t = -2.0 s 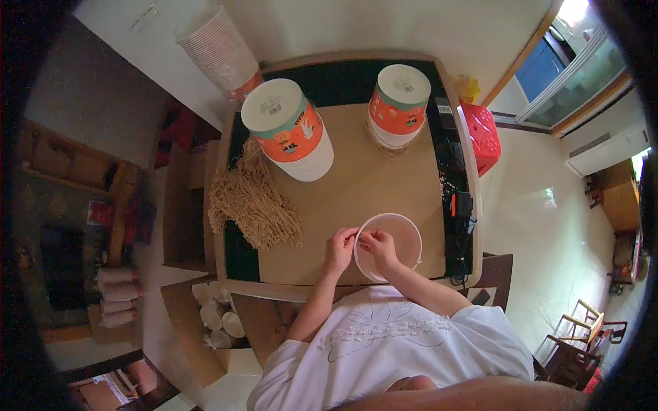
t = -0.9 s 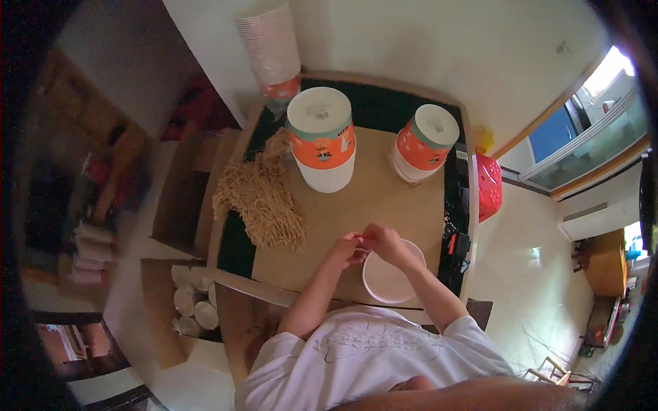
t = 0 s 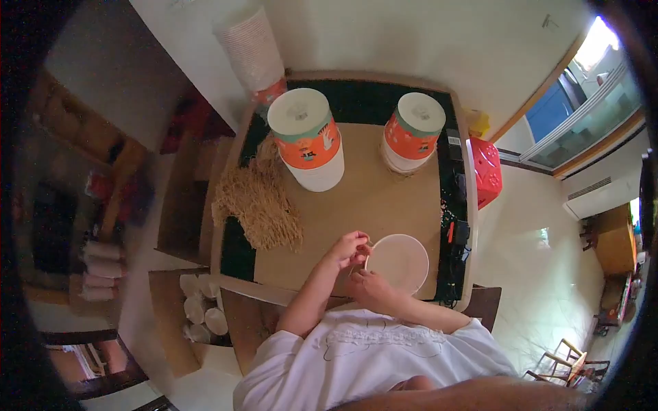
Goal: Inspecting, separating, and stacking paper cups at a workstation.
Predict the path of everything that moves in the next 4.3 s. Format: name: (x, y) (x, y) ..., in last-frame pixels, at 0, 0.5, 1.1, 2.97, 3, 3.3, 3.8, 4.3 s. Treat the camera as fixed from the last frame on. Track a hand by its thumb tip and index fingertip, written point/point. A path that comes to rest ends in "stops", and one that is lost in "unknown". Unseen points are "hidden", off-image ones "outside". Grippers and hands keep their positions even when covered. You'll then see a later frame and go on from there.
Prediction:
orange and teal paper cup: (397, 265) (385, 274) (382, 282) stops
thin tan twine string: (363, 259) (372, 237) (378, 239) (368, 244) stops
right hand: (358, 290)/(353, 287) (376, 239)/(377, 239) (380, 228)/(381, 237) (374, 242)/(375, 241) stops

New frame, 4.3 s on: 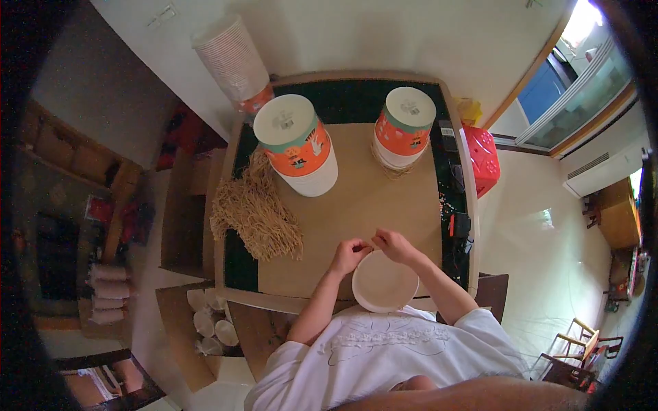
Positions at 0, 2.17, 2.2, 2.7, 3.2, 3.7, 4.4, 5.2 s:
thin tan twine string: (372, 244) (359, 250) stops
left hand: (370, 249)/(369, 248) (355, 246)/(358, 248) (354, 246)/(358, 248) (355, 249)/(357, 247) (357, 249)/(358, 243) (357, 249)/(359, 244) (351, 247)/(352, 246) (352, 246)/(354, 246)
right hand: (376, 239)/(379, 242) (365, 253)/(366, 248) (365, 253)/(365, 249) (365, 249)/(365, 246) (364, 248)/(366, 245) (365, 247)/(367, 244) (358, 251)/(365, 247) (363, 249)/(365, 245)

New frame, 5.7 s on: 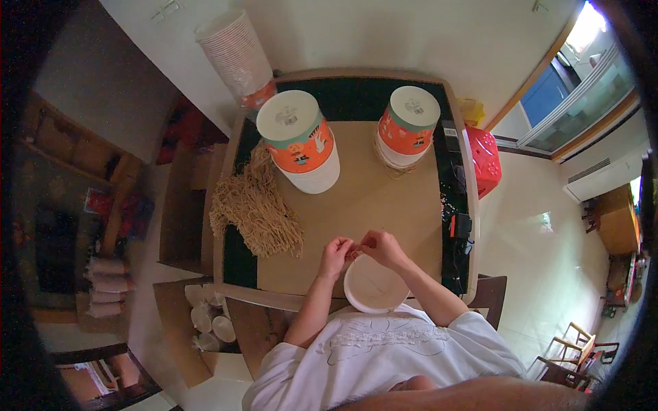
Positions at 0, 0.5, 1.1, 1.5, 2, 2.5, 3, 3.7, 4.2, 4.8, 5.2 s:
thin tan twine string: (357, 247) (360, 247) (360, 245) (358, 243) (358, 240) (368, 236) (361, 239) (370, 248) (369, 246) (367, 245) (370, 251)
left hand: (350, 241)/(352, 242) (354, 246)/(358, 245) (358, 246)/(357, 242) (350, 241)/(353, 238) (355, 233)/(355, 235) (361, 235)/(362, 236) (352, 234)/(352, 236) (365, 248)/(368, 248) (364, 244)/(365, 246) stops
right hand: (364, 247)/(366, 245) (364, 248)/(366, 245) (365, 246)/(366, 244) (365, 245)/(367, 243) (363, 241)/(368, 241) (368, 236)/(368, 240) (370, 244)/(371, 247) (374, 246)/(373, 250) (376, 248)/(376, 251) (373, 243)/(372, 248) (376, 251)/(376, 255)

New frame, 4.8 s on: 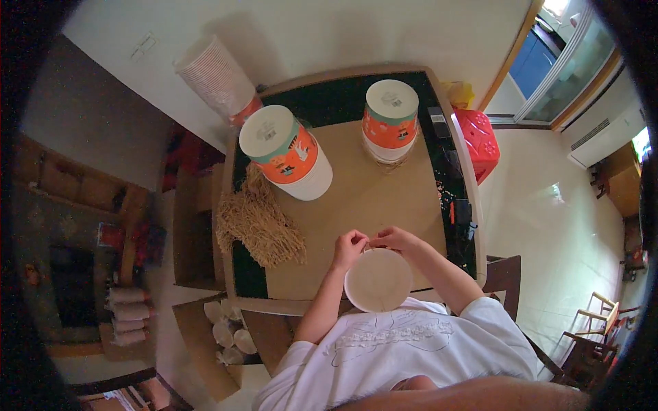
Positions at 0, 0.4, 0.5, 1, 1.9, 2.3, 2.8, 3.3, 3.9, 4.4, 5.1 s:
orange and teal paper cup: (378, 279) (379, 282) (379, 283) (380, 283) (388, 267) (384, 271) (393, 269) (392, 244) (392, 208) (397, 184) (416, 155)
thin tan twine string: (368, 244) (371, 250) (370, 250) (371, 250) (368, 240) (357, 249) (393, 235) hidden hidden hidden hidden
left hand: (365, 239)/(364, 240) (365, 243)/(364, 244) (365, 244)/(364, 244) (368, 244)/(366, 246) (350, 241)/(351, 241) (353, 252)/(355, 251) (367, 259)/(374, 240) (367, 255)/(376, 225) (368, 238)/(358, 209) (358, 198)/(368, 189) (397, 197)/(398, 185)
right hand: (372, 241)/(373, 246) (377, 249)/(378, 252) (377, 248)/(378, 253) (375, 249)/(377, 254) (410, 240)/(410, 240) (409, 245)/(409, 246) (406, 231)/(401, 223) (406, 230)/(395, 211) (429, 209)/(412, 191) (437, 198)/(433, 189) (460, 177)/(456, 172)

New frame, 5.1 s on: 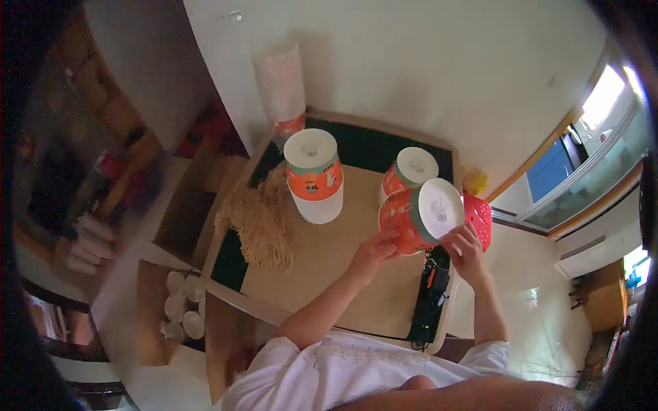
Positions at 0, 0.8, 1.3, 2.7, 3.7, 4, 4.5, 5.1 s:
orange and teal paper cup: (419, 217) (407, 163) (401, 167) (396, 170) (402, 176) stops
orange and teal paper cup: (314, 164) (314, 164) (314, 164) (314, 164) (314, 164) (314, 164) (297, 162) (314, 163)
left hand: (392, 245)/(396, 236) (409, 195)/(414, 194) (397, 197)/(400, 197) (387, 223)/(387, 220) (291, 183)/(292, 185) (291, 179)/(289, 172) (281, 182)/(276, 172) (289, 176)/(286, 172)
right hand: (449, 244)/(447, 239) (445, 181)/(444, 177) (438, 180)/(436, 177) (422, 193)/(420, 174) (344, 184)/(347, 189) (343, 187)/(345, 191) (337, 185)/(338, 189) (345, 185)/(345, 190)

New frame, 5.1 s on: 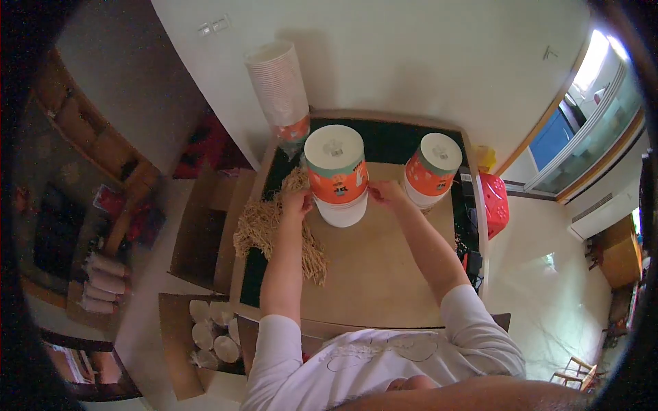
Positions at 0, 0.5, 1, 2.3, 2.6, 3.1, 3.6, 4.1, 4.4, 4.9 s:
orange and teal paper cup: (336, 164) (334, 164) (337, 159) (384, 274) (387, 278) (387, 277) (387, 277) (388, 292) (388, 303) (389, 304)
thin tan twine string: hidden hidden hidden hidden (299, 273) (341, 309) (368, 327) (371, 291) (360, 297) (362, 301)
left hand: (309, 182)/(305, 179) (303, 189)/(302, 191) (307, 177)/(306, 178) (298, 275)/(295, 277) (306, 282)/(304, 282) (364, 343)/(368, 336) (358, 312)/(358, 309) (359, 291)/(358, 279) (354, 298)/(354, 289) (358, 302)/(360, 295)
right hand: (368, 182)/(369, 188) (367, 181)/(371, 185) (366, 171)/(370, 180) (419, 285)/(414, 284) (420, 292)/(416, 287) (363, 342)/(350, 326) (388, 331)/(387, 330) (383, 291)/(381, 291) (367, 298)/(368, 296) (367, 304)/(364, 305)

